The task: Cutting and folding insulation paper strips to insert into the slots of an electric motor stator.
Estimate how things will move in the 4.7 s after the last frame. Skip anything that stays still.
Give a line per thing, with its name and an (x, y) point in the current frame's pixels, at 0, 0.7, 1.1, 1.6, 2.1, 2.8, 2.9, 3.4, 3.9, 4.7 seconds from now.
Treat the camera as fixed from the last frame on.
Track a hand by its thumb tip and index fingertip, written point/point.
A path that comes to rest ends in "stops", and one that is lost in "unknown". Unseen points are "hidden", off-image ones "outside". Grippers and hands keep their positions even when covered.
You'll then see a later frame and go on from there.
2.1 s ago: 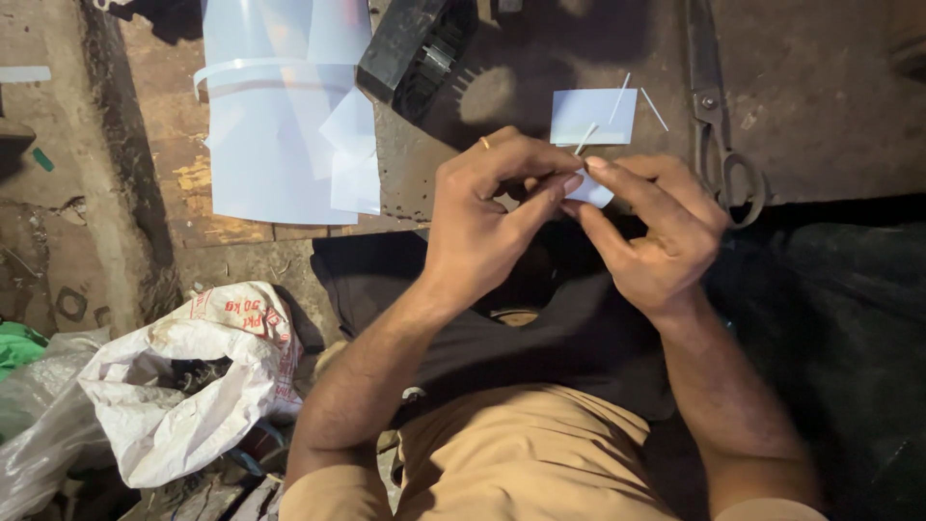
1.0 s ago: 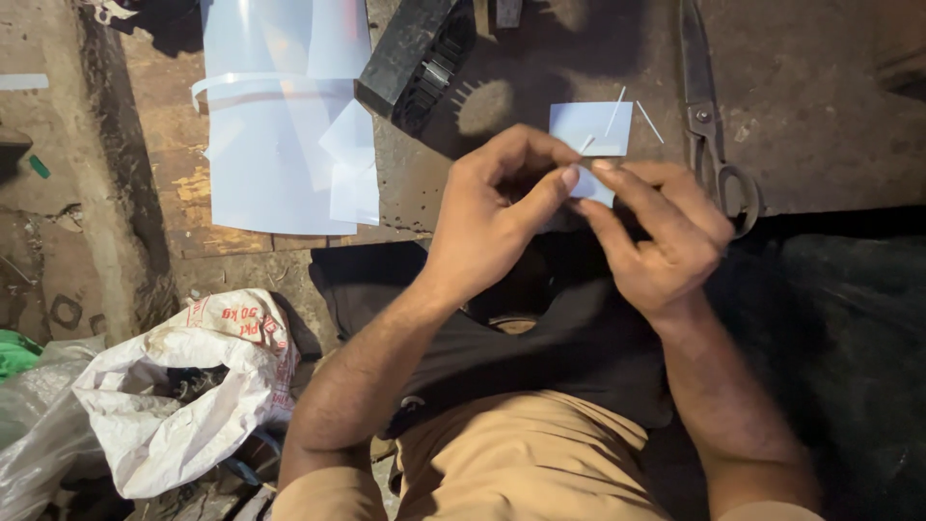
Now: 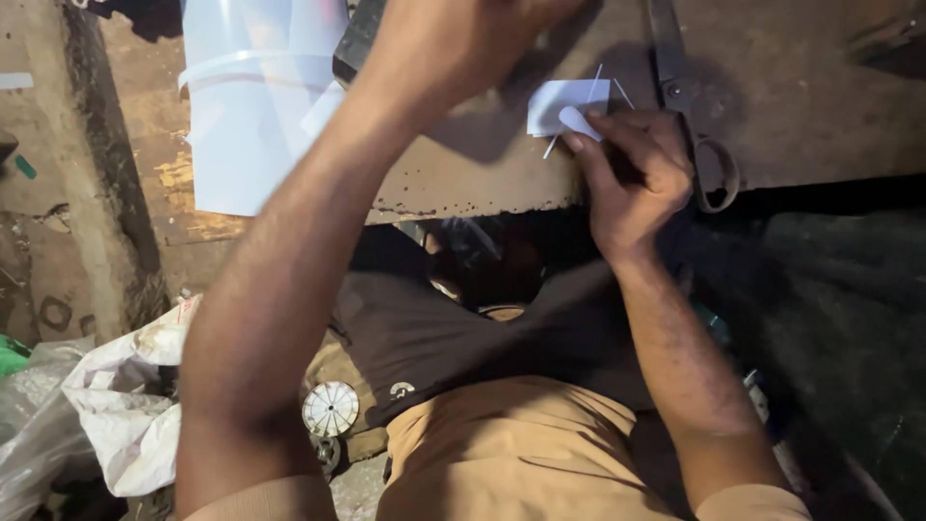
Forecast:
small white insulation paper piece: (579, 123) (524, 161) (520, 159) (518, 154) (522, 158) (527, 164) (526, 165) hidden hidden (530, 156)
dark metal motor stator: hidden (500, 102) (486, 108) (492, 109) (508, 119) (507, 135) (508, 133) (507, 129) (508, 130) (505, 118)
left hand: outside (531, 116)/(507, 50) (506, 111)/(493, 56) (517, 118)/(502, 60) (540, 137)/(515, 62) (461, 116)/(476, 97) (463, 123)/(482, 99) (469, 121)/(488, 100) (465, 120)/(478, 97) (493, 147)/(494, 86)
right hand: (573, 135)/(594, 118) (533, 169)/(540, 146) (528, 175)/(533, 155) (525, 165)/(535, 150) (520, 173)/(532, 155) (523, 174)/(529, 157) (520, 181)/(533, 159) (521, 169)/(524, 152) (522, 168)/(527, 162) (540, 177)/(553, 177)

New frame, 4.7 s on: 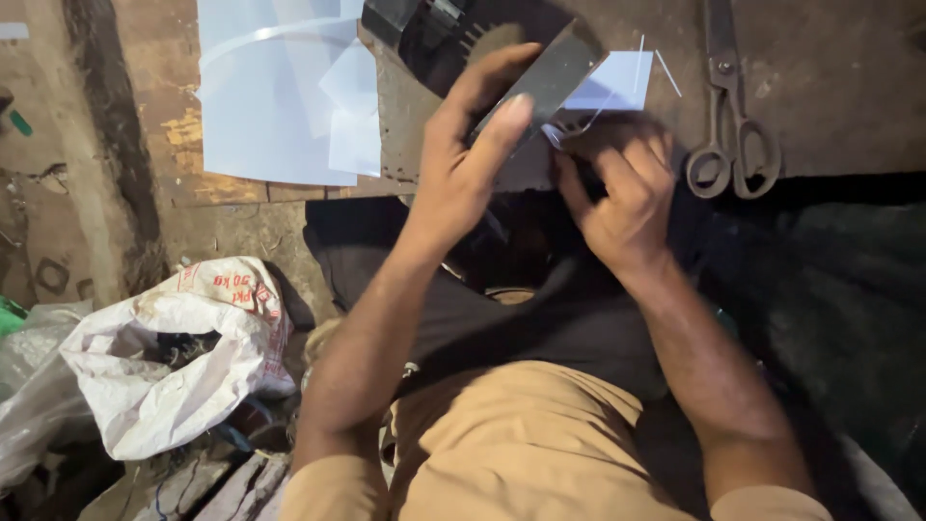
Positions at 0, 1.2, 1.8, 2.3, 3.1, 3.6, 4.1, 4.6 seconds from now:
small white insulation paper piece: (554, 135) (584, 163) (580, 161) (579, 155) (574, 159) (573, 157) (584, 171) (584, 173)
dark metal motor stator: (538, 87) (559, 15) stops
large metal scissors: (723, 69) (726, 82) (715, 215) (595, 241) (587, 238) (589, 236) stops
left hand: (522, 119)/(526, 54) (592, 171)/(588, 121) (583, 178)/(591, 142) (585, 180)/(587, 139) (583, 183)/(584, 138) (584, 183)/(584, 139) (591, 196)/(590, 151) (592, 201)/(593, 152)
right hand: (563, 157)/(577, 157) (710, 164)/(722, 160) (637, 268)/(652, 261) (544, 315)/(559, 292) (542, 309)/(558, 288) (540, 307)/(559, 295) (547, 304)/(563, 278) (546, 299)/(565, 296)

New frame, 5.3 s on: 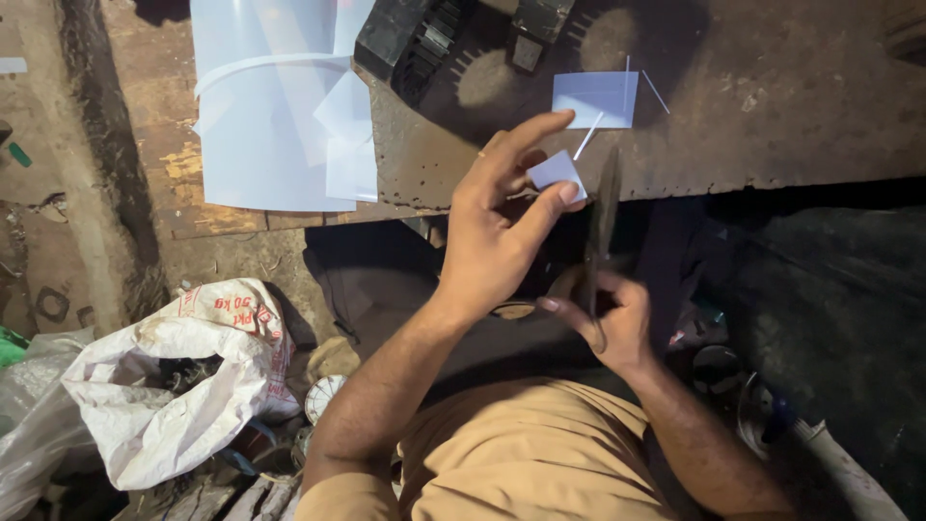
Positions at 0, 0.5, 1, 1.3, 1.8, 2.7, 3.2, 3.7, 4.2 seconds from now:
small white insulation paper piece: (557, 175) (572, 187) (574, 183) (566, 168) (564, 159) (565, 161) (570, 171) stops
left hand: (575, 193)/(565, 123) (563, 187)/(562, 164) (565, 201)/(577, 174) (571, 188)/(577, 156) (572, 183)/(572, 138) (575, 186)/(578, 134) (580, 194)/(583, 144) stops
right hand: (547, 303)/(560, 298) (546, 290)/(557, 289) (543, 302)/(559, 300) (541, 311)/(558, 303) (540, 315)/(556, 295) (540, 308)/(558, 300) (545, 307)/(562, 285) (545, 304)/(562, 278) (545, 304)/(566, 286)

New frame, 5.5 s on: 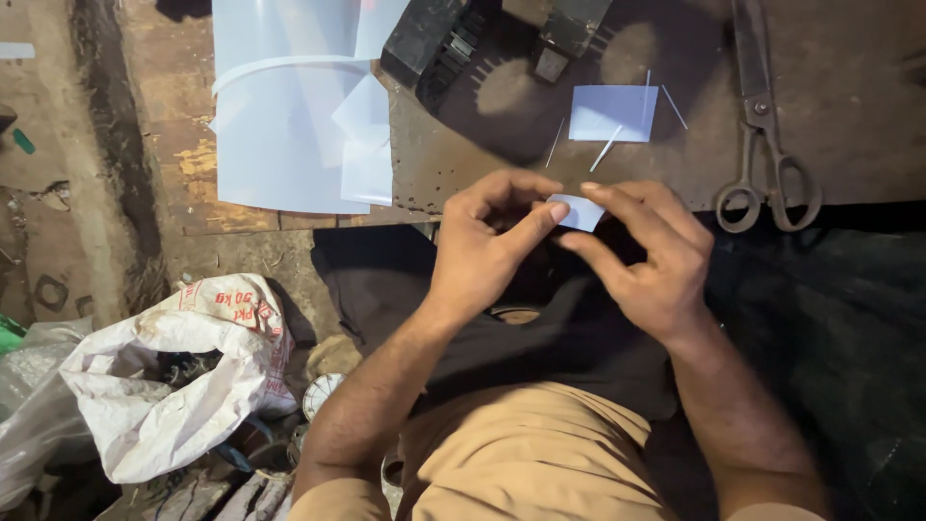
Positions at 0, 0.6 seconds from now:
small white insulation paper piece: (577, 213) (561, 181)
left hand: (558, 209)/(559, 193) (436, 19)/outside
right hand: (573, 226)/(592, 187) (564, 198)/(577, 168)

